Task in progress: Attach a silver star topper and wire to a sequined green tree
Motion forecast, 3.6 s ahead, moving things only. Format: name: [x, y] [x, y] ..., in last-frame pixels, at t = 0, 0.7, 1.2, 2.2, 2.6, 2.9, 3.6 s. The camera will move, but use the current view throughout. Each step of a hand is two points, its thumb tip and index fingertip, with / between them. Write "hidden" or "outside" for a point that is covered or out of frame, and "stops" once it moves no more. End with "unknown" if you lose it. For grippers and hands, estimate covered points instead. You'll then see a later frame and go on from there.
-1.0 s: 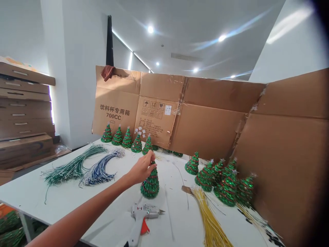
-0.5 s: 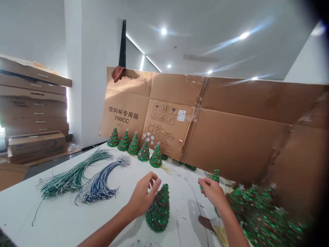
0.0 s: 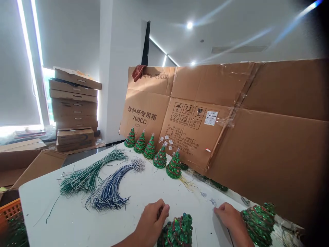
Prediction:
silver star topper with wire: [213, 202] [218, 204] [241, 184] [307, 191] [308, 195] [306, 194] [297, 192]
left hand: [169, 203]/[166, 218] [171, 206]/[166, 221] [172, 206]/[166, 221] [206, 187]/[201, 185] [210, 195]/[205, 195] [209, 201]/[206, 203] [208, 218]/[205, 214]

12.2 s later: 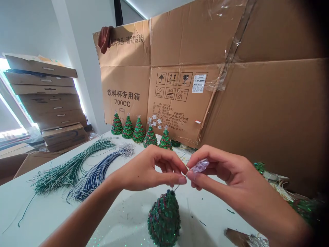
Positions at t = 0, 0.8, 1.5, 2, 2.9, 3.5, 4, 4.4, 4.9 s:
sequined green tree: [164, 219] [164, 219] [164, 219] [164, 219] [164, 220] [170, 187] [171, 178] [171, 172] [170, 168]
silver star topper with wire: [199, 167] [184, 177] [182, 181] [181, 182] [181, 178] [191, 162] [196, 155] [184, 160] [185, 156]
left hand: [190, 186]/[188, 181] [181, 198]/[177, 196] [179, 196]/[175, 192] [172, 204]/[174, 193] [172, 226]/[175, 196] [177, 185]/[174, 173] [178, 178]/[171, 169] [179, 173]/[173, 165] [182, 172]/[171, 162]
right hand: [182, 175]/[191, 175] [178, 180]/[181, 180] [177, 184]/[180, 188] [176, 182]/[181, 190] [177, 178]/[176, 186] [186, 162]/[184, 167] [187, 158]/[185, 161] [179, 161]/[173, 165] [179, 157]/[175, 162]

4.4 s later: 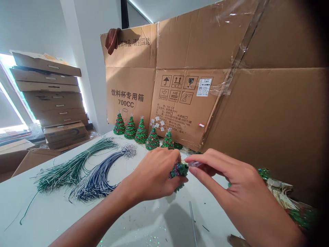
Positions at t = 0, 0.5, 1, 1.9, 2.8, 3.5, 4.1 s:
sequined green tree: [178, 175] [177, 171] [177, 179] [154, 144] [155, 144] [159, 149] [174, 177]
silver star topper with wire: [194, 164] [196, 160] [191, 158] [130, 122] [125, 115] [131, 103] [188, 144]
left hand: [186, 176]/[179, 168] [189, 176]/[178, 165] [193, 172]/[179, 165] [139, 122]/[152, 119] [136, 120]/[151, 119] [141, 113]/[149, 119] [191, 158]/[185, 161]
right hand: [189, 165]/[182, 169] [189, 161]/[185, 166] [186, 159]/[182, 149] [178, 171]/[170, 170] [167, 158]/[165, 169] [196, 164]/[189, 165] [184, 152]/[183, 153]

